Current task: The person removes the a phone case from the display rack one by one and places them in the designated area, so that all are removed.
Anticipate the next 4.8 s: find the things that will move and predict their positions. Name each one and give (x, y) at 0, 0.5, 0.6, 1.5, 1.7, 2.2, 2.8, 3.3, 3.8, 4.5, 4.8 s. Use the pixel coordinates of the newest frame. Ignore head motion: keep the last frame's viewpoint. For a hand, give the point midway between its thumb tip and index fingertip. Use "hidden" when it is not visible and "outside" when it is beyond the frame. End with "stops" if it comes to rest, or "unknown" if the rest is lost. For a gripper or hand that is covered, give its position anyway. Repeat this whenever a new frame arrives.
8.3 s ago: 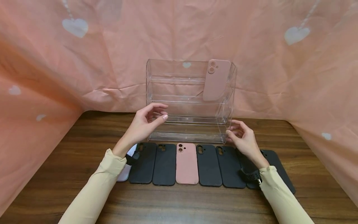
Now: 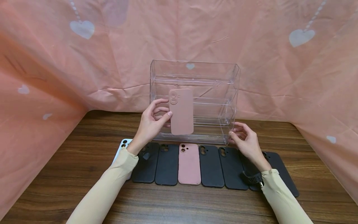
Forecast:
pink phone case: (182, 111) (177, 117) (174, 118) (160, 128) (157, 130) (150, 134) (133, 135) (120, 139) (109, 144) (101, 153) (102, 156)
left hand: (174, 107) (169, 112) (167, 113) (153, 123) (150, 125) (144, 127) (127, 128) (114, 131) (105, 135) (98, 143) (99, 147)

